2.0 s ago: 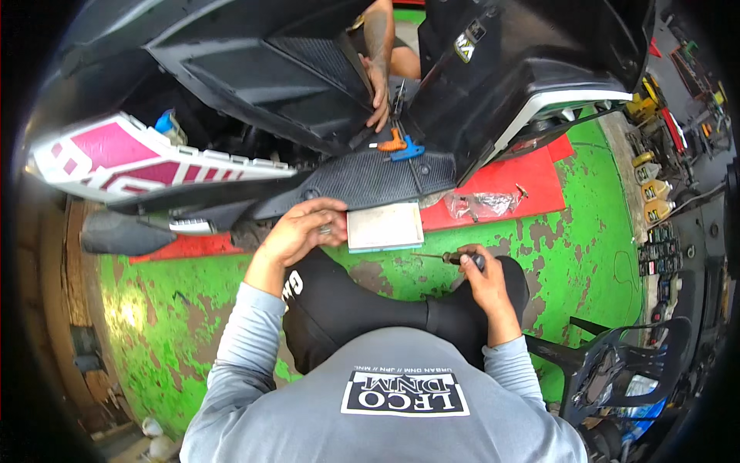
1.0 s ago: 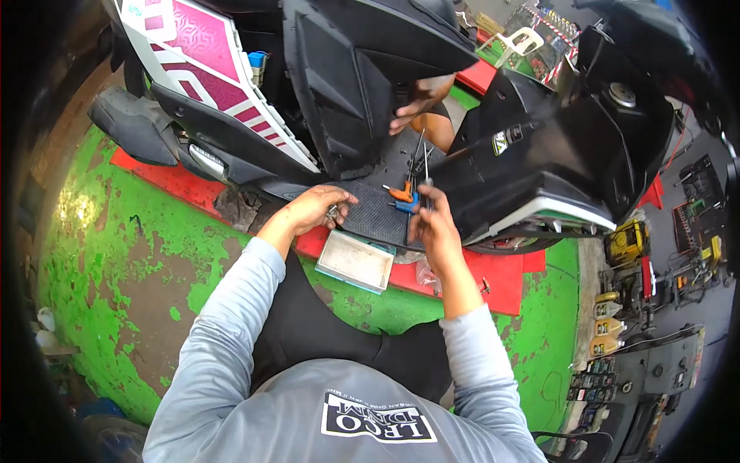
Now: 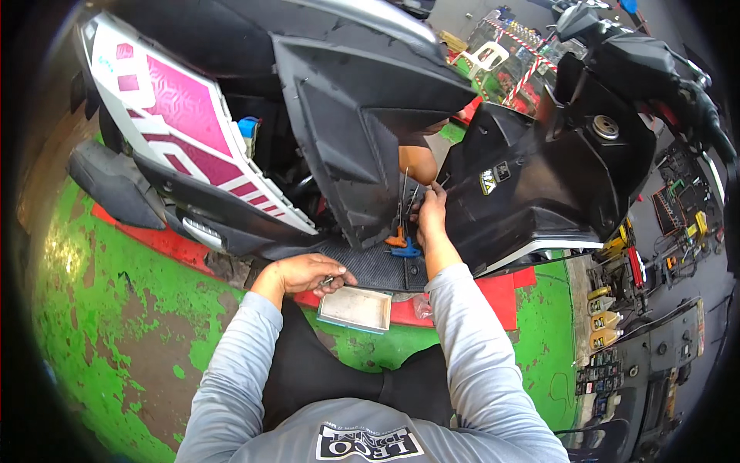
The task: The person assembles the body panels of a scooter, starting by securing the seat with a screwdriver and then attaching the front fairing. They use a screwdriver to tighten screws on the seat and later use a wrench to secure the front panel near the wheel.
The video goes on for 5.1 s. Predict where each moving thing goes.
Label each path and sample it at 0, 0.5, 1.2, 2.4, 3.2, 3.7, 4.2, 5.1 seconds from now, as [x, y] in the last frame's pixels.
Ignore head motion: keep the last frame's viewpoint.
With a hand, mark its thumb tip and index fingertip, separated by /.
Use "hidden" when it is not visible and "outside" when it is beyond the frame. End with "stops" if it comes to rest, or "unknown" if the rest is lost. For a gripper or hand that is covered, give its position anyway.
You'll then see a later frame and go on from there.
long black-handled screwdriver: [435, 191] [427, 199] [432, 330] outside outside [294, 75] [281, 66] [275, 53]
left hand: [343, 270]/[354, 284] [340, 266]/[351, 278] [289, 293]/[301, 301] outside unknown
right hand: [428, 191]/[430, 182] [426, 201]/[427, 188] [440, 372]/[441, 334] unknown

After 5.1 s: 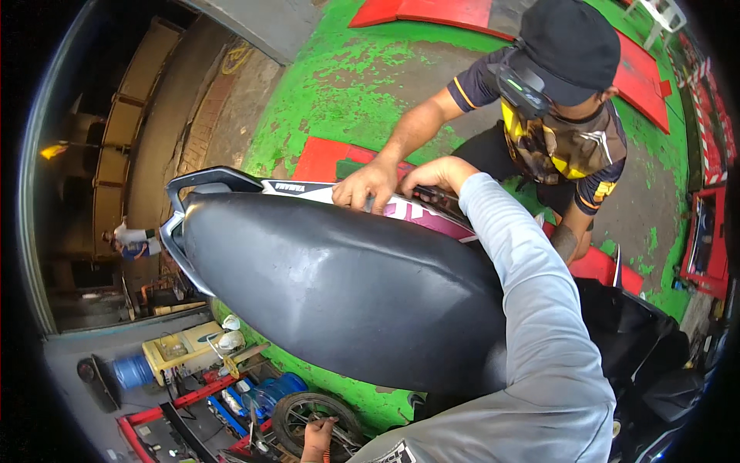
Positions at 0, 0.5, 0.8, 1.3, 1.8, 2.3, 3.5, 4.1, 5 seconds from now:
long black-handled screwdriver: [432, 197] [435, 193] [480, 152] outside outside outside outside outside [399, 458]
handful of metal screws: hidden hidden hidden hidden [299, 428] outside outside outside [398, 457]
left hand: [332, 419]/[337, 422] [333, 419]/[336, 418] [327, 403]/[336, 408] [291, 399]/[297, 392] [286, 426]/[304, 417] outside outside outside [406, 455]/[410, 456]
right hand: [406, 197]/[414, 196] [420, 187]/[425, 191] [463, 167]/[471, 139] unknown

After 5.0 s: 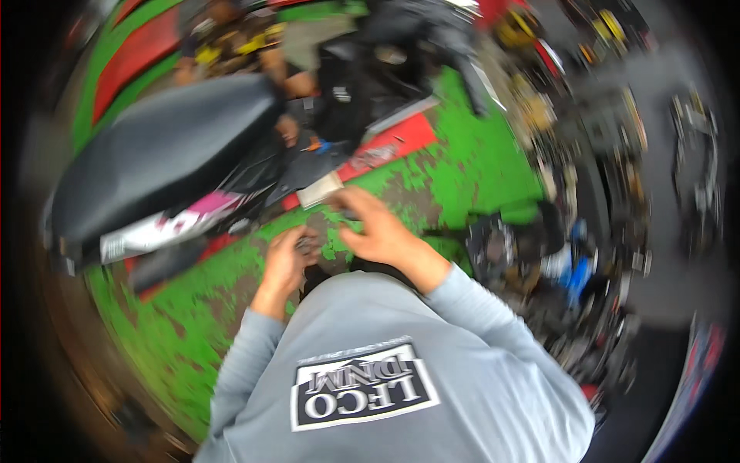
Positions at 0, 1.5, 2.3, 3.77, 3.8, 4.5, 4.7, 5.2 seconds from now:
long black-handled screwdriver: [308, 244] [291, 218] [295, 272] [119, 251] [113, 246] [90, 229] [89, 245] [88, 247]
black scooter seat: [162, 156] [162, 156] [162, 156] [153, 156] [150, 154] [135, 144] [144, 145] [158, 148]
left hand: [300, 227]/[312, 232] [304, 221]/[307, 229] [306, 270]/[309, 275] [106, 231]/[113, 237] [102, 226]/[109, 234] [85, 204]/[90, 217] [81, 218]/[88, 230] [79, 220]/[86, 234]
right hand: [340, 225]/[332, 201] [369, 349]/[364, 347] [454, 268]/[450, 270] [209, 216]/[216, 211] [206, 217]/[213, 212] [196, 199]/[189, 194] [197, 202]/[188, 201] [225, 208]/[231, 201]

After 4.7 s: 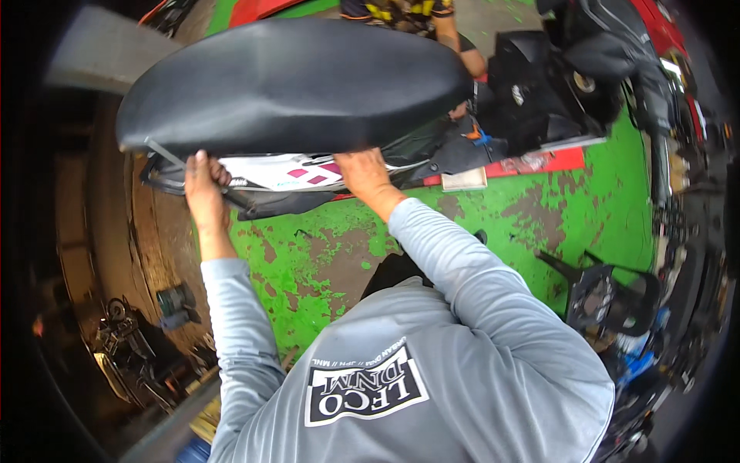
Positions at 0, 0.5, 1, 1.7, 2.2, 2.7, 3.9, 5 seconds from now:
long black-handled screwdriver: [206, 179] [203, 181] [201, 180] [200, 189] [195, 181] [199, 184] [193, 147] [207, 116]
black scooter seat: [295, 87] [317, 93] [329, 94] [336, 99] [337, 96] [335, 97] [286, 76] [303, 47]
left hand: [201, 151]/[207, 164] [197, 152]/[204, 167] [193, 155]/[203, 165] [192, 163]/[202, 178] [186, 153]/[196, 174] [191, 158]/[202, 174] [201, 120]/[203, 140] [210, 104]/[220, 98]
right hand: [345, 161]/[335, 157] [375, 177]/[384, 172] [404, 168]/[415, 167] [435, 172]/[437, 174] [415, 157]/[429, 160] [429, 150]/[433, 148] [319, 172]/[305, 153] [321, 159]/[337, 134]

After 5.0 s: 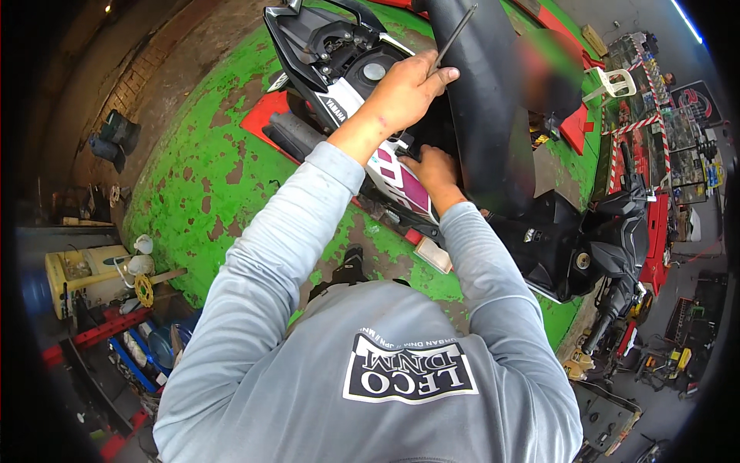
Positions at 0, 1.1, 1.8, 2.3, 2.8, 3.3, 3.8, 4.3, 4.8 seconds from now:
long black-handled screwdriver: [432, 69] [401, 65] [323, 101] [316, 90] [335, 179] [514, 350] [535, 388] [554, 402] [577, 399]
handful of metal screws: hidden hidden hidden hidden hidden hidden [551, 386] [587, 374] [603, 372]
black scooter seat: [488, 98] [450, 99] [488, 166] [474, 164] [635, 206] stops
left hand: [457, 74]/[448, 72] [428, 54]/[414, 65] [344, 82]/[329, 100] [336, 73]/[329, 88] [353, 175]/[359, 176] [507, 362]/[505, 361] [566, 376]/[554, 386] [596, 369]/[590, 375] [603, 376]/[603, 374]
right hand: [400, 162]/[423, 157] [412, 213]/[428, 205] [400, 355]/[399, 356] [391, 338]/[387, 337] [409, 369]/[411, 369] [487, 355]/[499, 336] [522, 398]/[522, 393] [547, 407]/[548, 407] [572, 404]/[574, 404]

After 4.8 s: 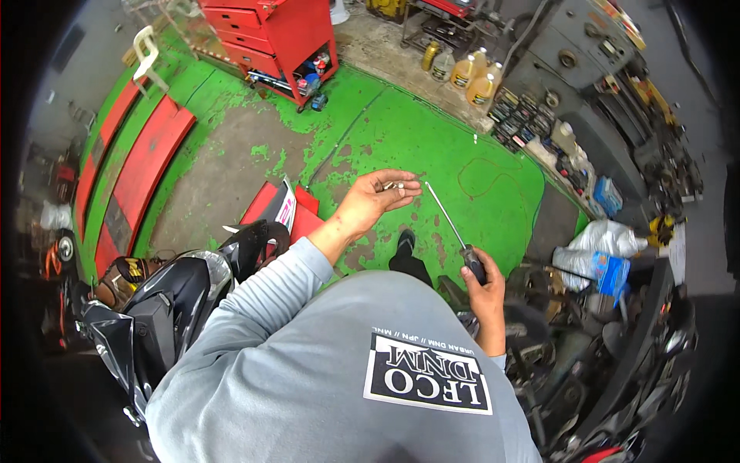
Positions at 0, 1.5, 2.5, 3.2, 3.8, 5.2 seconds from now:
long black-handled screwdriver: [462, 243] [235, 35] [145, 107] [94, 232] [107, 292] [112, 314]
handful of metal screws: [394, 186] [210, 78] hidden [158, 213] hidden hidden
left hand: [404, 190]/[410, 175] [204, 79]/[207, 74] [149, 182]/[151, 178] [157, 221]/[156, 221] [145, 289]/[146, 286] [127, 305]/[130, 307]
right hand: [463, 270]/[473, 251] [250, 25]/[240, 26] [140, 111]/[149, 111] [96, 235]/[99, 240] [105, 283]/[107, 299] [107, 313]/[113, 320]

